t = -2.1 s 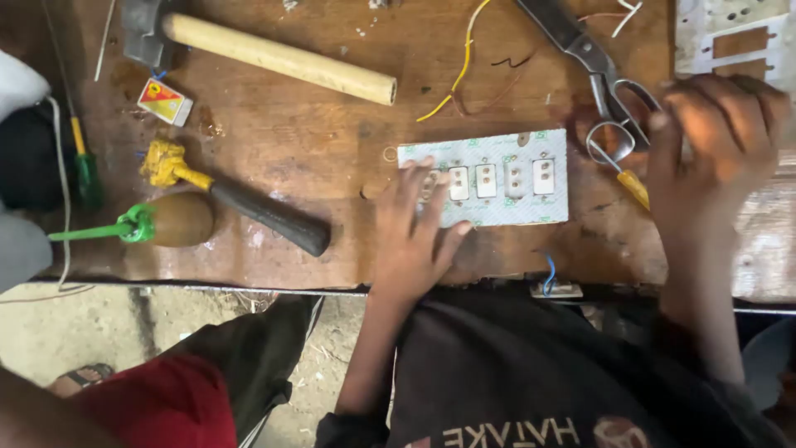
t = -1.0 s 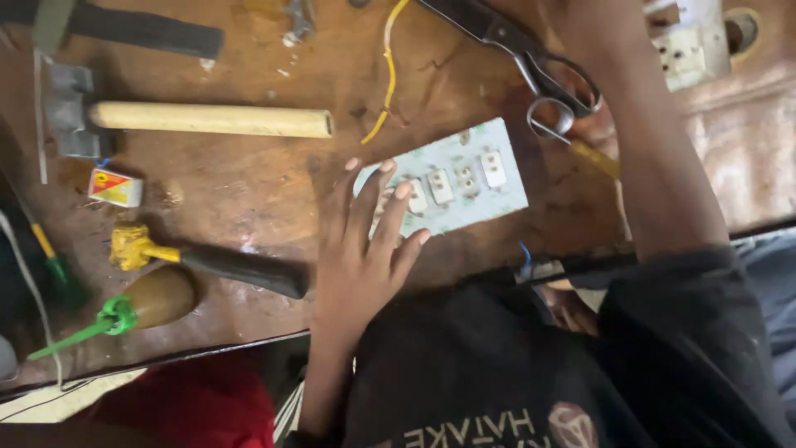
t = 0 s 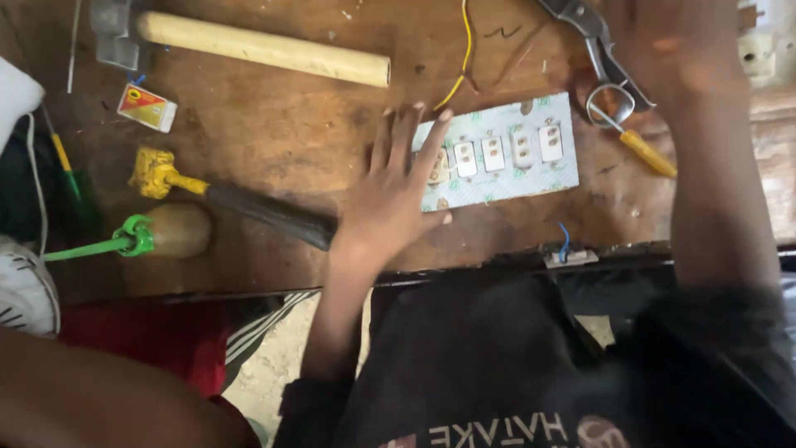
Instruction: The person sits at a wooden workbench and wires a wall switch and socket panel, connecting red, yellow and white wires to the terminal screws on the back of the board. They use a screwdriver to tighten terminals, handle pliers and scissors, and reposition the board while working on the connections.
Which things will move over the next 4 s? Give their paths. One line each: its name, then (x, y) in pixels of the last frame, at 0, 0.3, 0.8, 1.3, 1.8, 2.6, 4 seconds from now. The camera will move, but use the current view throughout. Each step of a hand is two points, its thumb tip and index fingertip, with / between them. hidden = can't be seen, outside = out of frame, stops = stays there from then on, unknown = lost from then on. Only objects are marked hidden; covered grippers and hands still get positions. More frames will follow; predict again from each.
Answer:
pale blue switch board: (495, 152) (489, 128) (439, 114) (457, 168) (502, 169) (501, 170) (523, 173)
short red wire: hidden (586, 156) (586, 156) (586, 156) (635, 178) (550, 179) (584, 169)
left hand: (447, 223)/(443, 116) (451, 206)/(417, 106) (427, 213)/(349, 136) (430, 242)/(398, 173) (462, 240)/(455, 164) (518, 179)/(528, 160) (527, 157)/(548, 149)

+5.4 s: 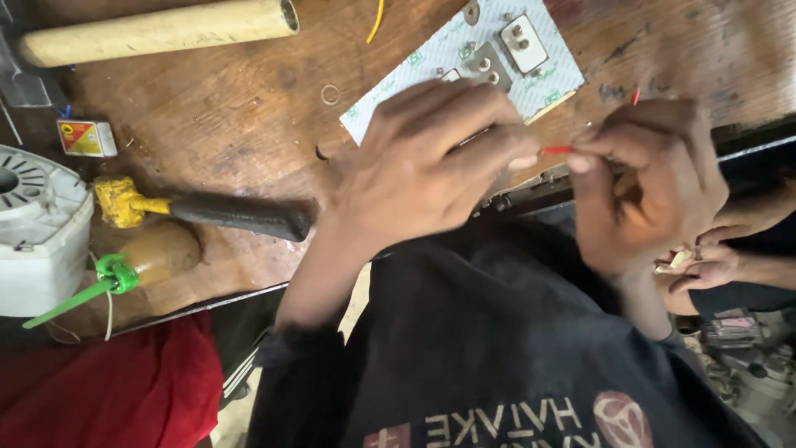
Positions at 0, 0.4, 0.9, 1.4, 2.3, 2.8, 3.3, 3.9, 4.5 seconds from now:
pale blue switch board: (470, 85) (470, 85) (470, 85) (487, 105) (496, 104) (503, 100) (502, 94) stops
short red wire: (562, 149) (549, 165) (540, 165) (540, 108) (536, 101) (539, 99) (535, 93) stops
left hand: (516, 148)/(517, 143) (504, 140)/(481, 159) (514, 155)/(494, 147) (457, 96)/(492, 78) (480, 77)/(513, 53) (483, 87)/(519, 59) (484, 89)/(523, 58) (489, 86)/(513, 66) (495, 90)/(530, 56)
right hand: (572, 135)/(593, 127) (555, 160)/(577, 162) (559, 149)/(580, 141) (562, 118)/(560, 113) (554, 116)/(556, 108) (558, 118)/(557, 108) (558, 102)/(558, 94) (553, 98)/(560, 100) (555, 92)/(564, 97)

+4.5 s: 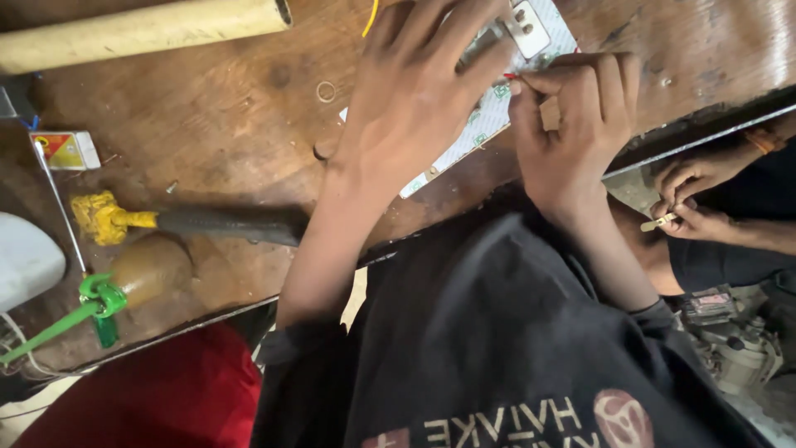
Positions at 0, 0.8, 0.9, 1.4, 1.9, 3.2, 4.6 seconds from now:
left hand: (471, 80)/(501, 44) (474, 75)/(494, 64) (468, 78)/(494, 53) (476, 55)/(499, 25) (489, 81)/(506, 58) (495, 80)/(507, 59) (489, 91)/(500, 52)
right hand: (529, 79)/(537, 81) (509, 99)/(531, 94) (509, 97)/(529, 98) (526, 91)/(539, 81) (522, 89)/(536, 82) (523, 83)/(537, 79) (522, 88)/(531, 84)

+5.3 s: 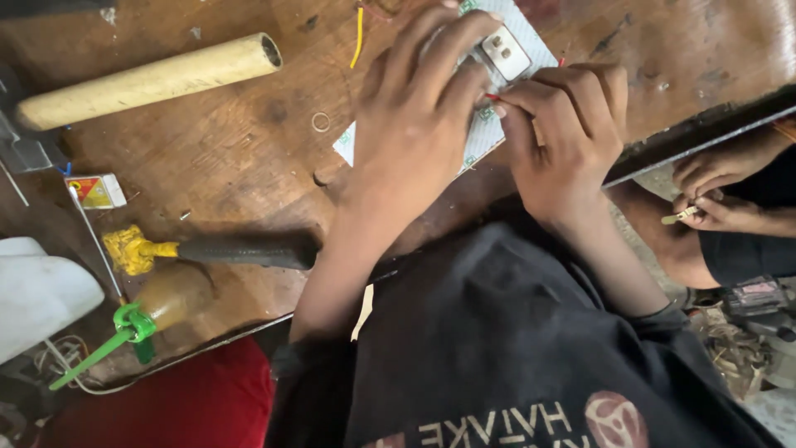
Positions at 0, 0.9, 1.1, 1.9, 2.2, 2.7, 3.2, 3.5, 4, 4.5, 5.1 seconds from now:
pale blue switch board: (448, 97) (456, 95) (457, 101) (466, 113) (465, 117) (454, 124) (463, 124) (466, 122) stops
short red wire: (493, 97) (499, 97) (498, 101) (510, 121) (509, 118) (506, 116) (515, 119) (522, 110) (527, 106) (538, 114) (532, 116)
left hand: (477, 95)/(473, 75) (474, 100)/(485, 78) (463, 103)/(490, 72) (480, 83)/(508, 50) (486, 74)/(510, 50) (462, 59)/(505, 36) (488, 75)/(534, 49) (510, 89)/(509, 65) (510, 79)/(520, 49) (539, 93)/(513, 83) (544, 110)/(529, 80)
right hand: (509, 100)/(512, 95) (512, 103)/(517, 98) (511, 107)/(517, 99) (554, 99)/(537, 86) (554, 100)/(534, 86) (547, 96)/(538, 86) (552, 106)/(544, 90) (542, 93)/(579, 78) (547, 85)/(569, 81) (551, 84)/(570, 81) (549, 93)/(579, 83)

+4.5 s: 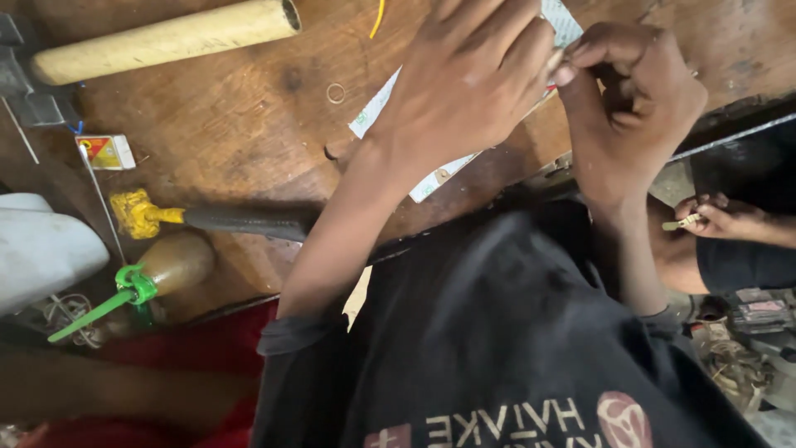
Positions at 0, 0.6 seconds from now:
left hand: (551, 63)/(524, 52) (556, 80)/(541, 47)

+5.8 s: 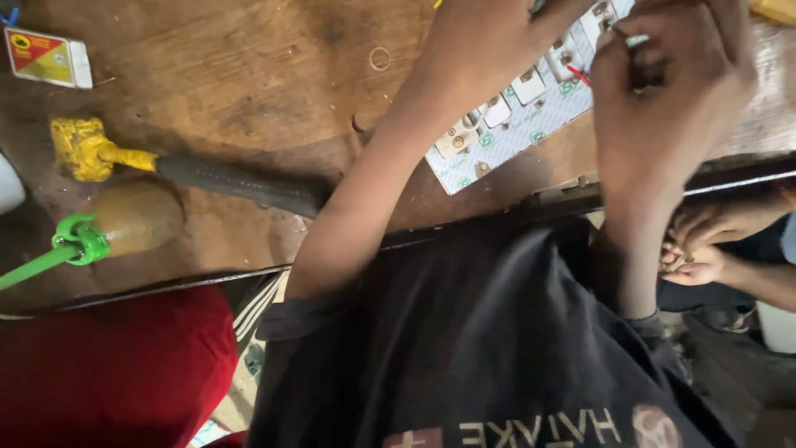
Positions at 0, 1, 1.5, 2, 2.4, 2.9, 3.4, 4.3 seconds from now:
short red wire: (581, 77) (600, 82) stops
yellow-handled screwdriver: (771, 10) (771, 10) (771, 10) (771, 10) (771, 10) (743, 41) outside outside
right hand: (637, 68)/(628, 50) outside/(638, 6) (604, 25)/(589, 32) outside outside (728, 64)/outside (772, 3)/outside outside

